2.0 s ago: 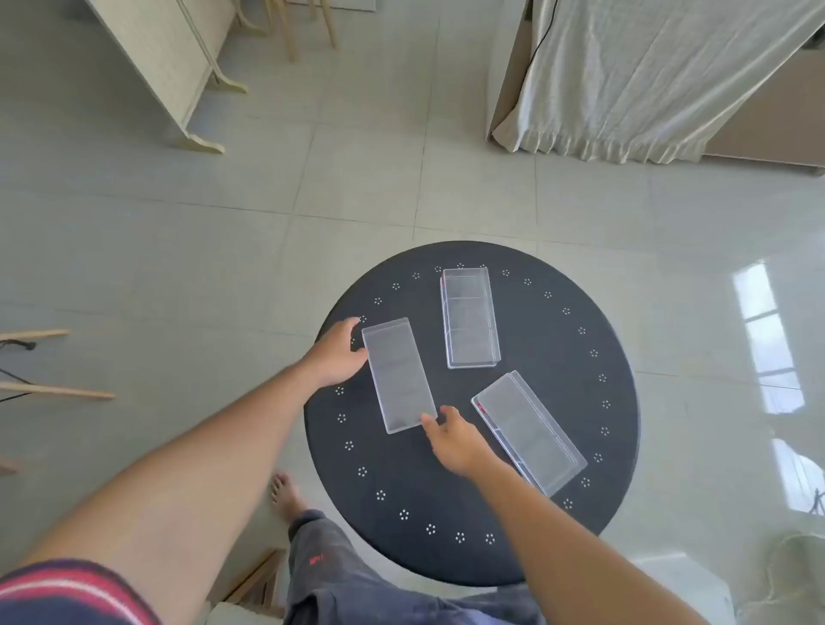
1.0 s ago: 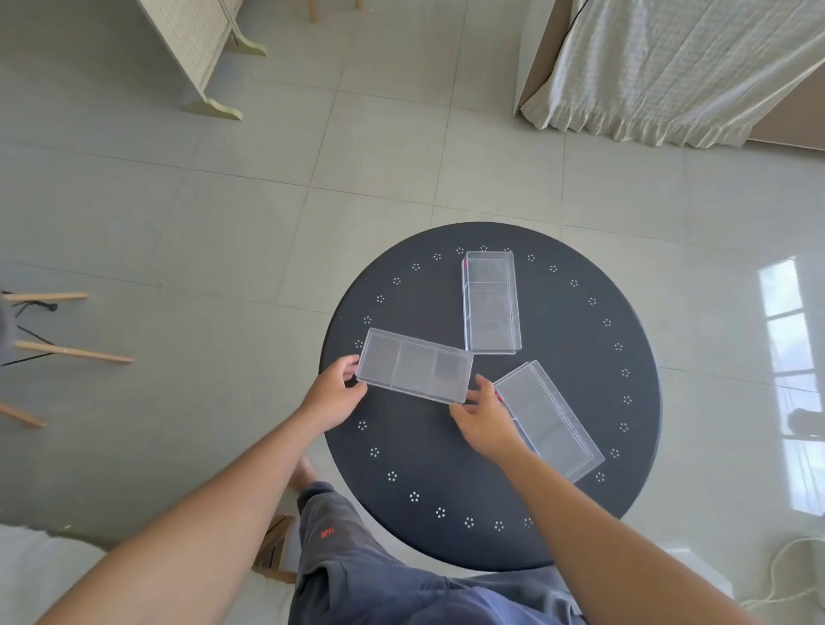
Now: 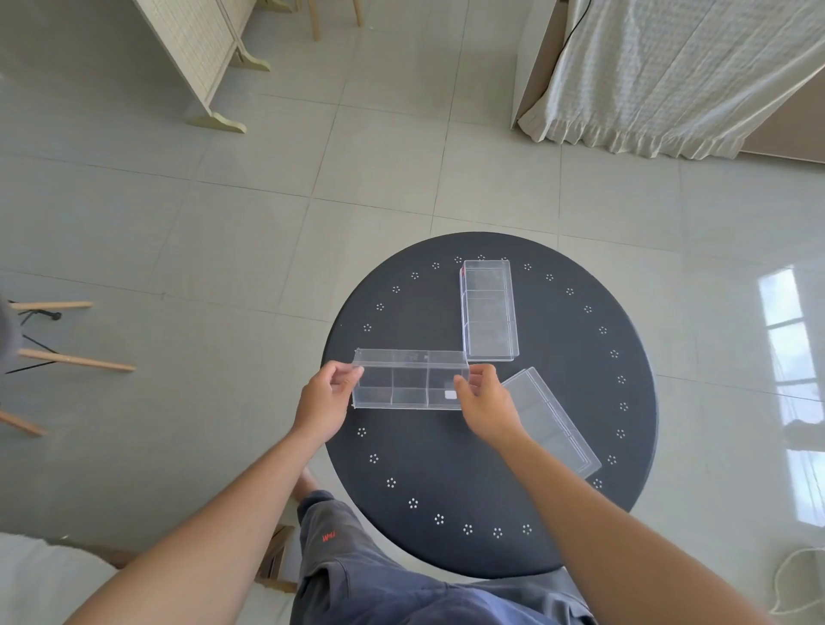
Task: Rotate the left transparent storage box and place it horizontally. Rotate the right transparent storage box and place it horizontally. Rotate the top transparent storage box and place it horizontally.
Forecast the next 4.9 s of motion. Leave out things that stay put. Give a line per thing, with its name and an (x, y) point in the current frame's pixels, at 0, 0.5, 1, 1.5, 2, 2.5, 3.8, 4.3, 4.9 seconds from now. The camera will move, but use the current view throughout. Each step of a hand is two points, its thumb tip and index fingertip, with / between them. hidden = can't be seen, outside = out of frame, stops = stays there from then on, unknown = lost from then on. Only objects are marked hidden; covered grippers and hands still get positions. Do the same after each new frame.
clear plastic storage box: (410, 380) (404, 367) stops
clear plastic storage box: (549, 423) (549, 423) (549, 423) (541, 422) (534, 422) (541, 413) (532, 415) (538, 423) (538, 423)
left hand: (358, 369)/(355, 375) (352, 369)/(356, 360) (398, 350)/(395, 334) (504, 404)/(509, 371) (497, 421)/(495, 396) (504, 399)/(517, 403) (473, 322)/(480, 331) (471, 280)/(471, 257) (458, 285)/(458, 273)
right hand: (459, 377)/(467, 375) (445, 374)/(449, 363) (495, 385)/(502, 372) (537, 482)/(592, 430) (562, 483)/(595, 440) (611, 422)/(595, 453) (554, 383)/(589, 376) (477, 345)/(519, 344) (488, 359)/(535, 336)

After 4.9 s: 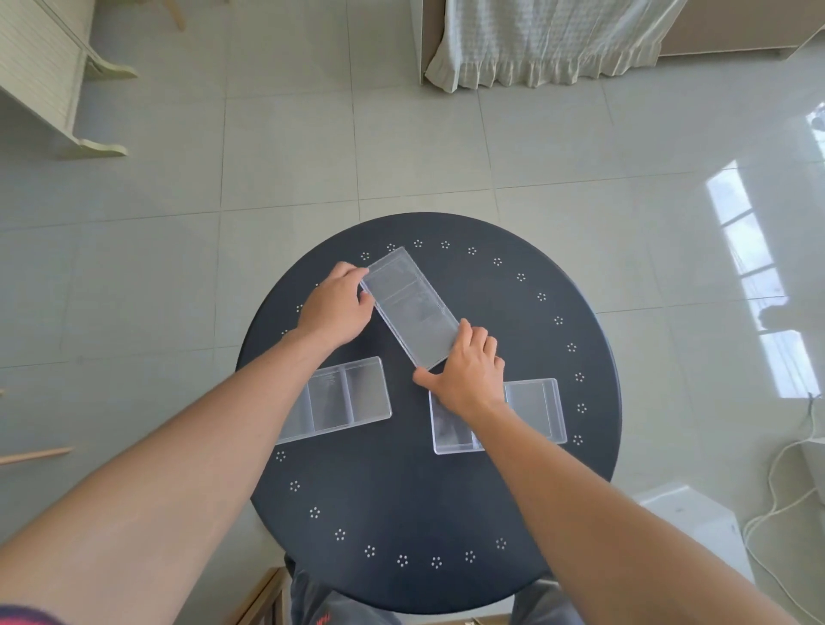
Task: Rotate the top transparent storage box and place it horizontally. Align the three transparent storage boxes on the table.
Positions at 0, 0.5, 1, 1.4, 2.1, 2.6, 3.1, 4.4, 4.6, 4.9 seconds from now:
clear plastic storage box: (331, 399) (331, 399) (331, 399) (331, 399) (331, 399) (331, 399) (331, 399) (325, 387) (336, 371) (344, 361)
clear plastic storage box: (412, 308) (424, 325) (430, 319) (431, 316) (422, 293) (346, 272) (332, 280) stops
left hand: (362, 292)/(362, 275) (365, 336)/(368, 319) (368, 295)/(376, 303) (379, 309)/(374, 309) (368, 305)/(363, 290) (294, 293)/(287, 275) (279, 298)/(271, 280) (267, 398)/(271, 397) (277, 383)/(283, 379) (286, 375)/(286, 368)
right hand: (416, 370)/(466, 326) (463, 369)/(489, 309) (488, 298)/(478, 346) (482, 315)/(486, 347) (467, 315)/(472, 327) (394, 288)/(399, 299) (375, 294)/(386, 305) (371, 376)/(381, 386) (382, 361)/(392, 370) (387, 353)/(396, 358)

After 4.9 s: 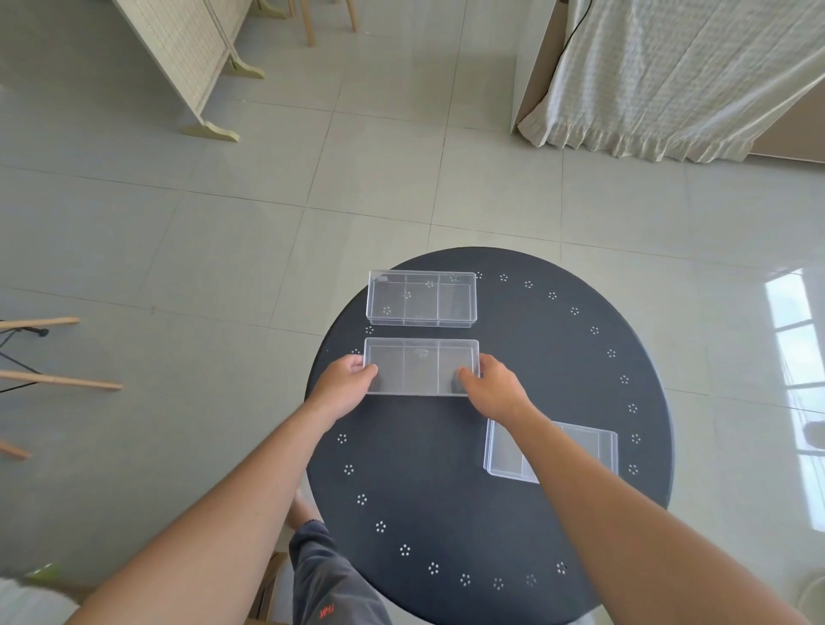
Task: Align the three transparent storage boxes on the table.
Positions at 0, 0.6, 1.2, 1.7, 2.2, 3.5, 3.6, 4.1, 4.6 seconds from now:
clear plastic storage box: (561, 455) (561, 455) (553, 458) (494, 461) (430, 454) (415, 411) stops
left hand: (374, 367)/(368, 361) (419, 388)/(439, 393) (496, 451)/(488, 432) (431, 454)/(440, 458) (367, 450)/(378, 450) (360, 409)/(360, 387) (362, 409)/(360, 387) (363, 407)/(361, 386) (352, 311)/(358, 314)
right hand: (465, 370)/(469, 377) (553, 404)/(565, 391) (595, 463)/(610, 453) (545, 460)/(548, 452) (484, 452)/(488, 446) (461, 415)/(462, 411) (461, 414)/(463, 410) (464, 409)/(466, 407) (483, 319)/(493, 329)

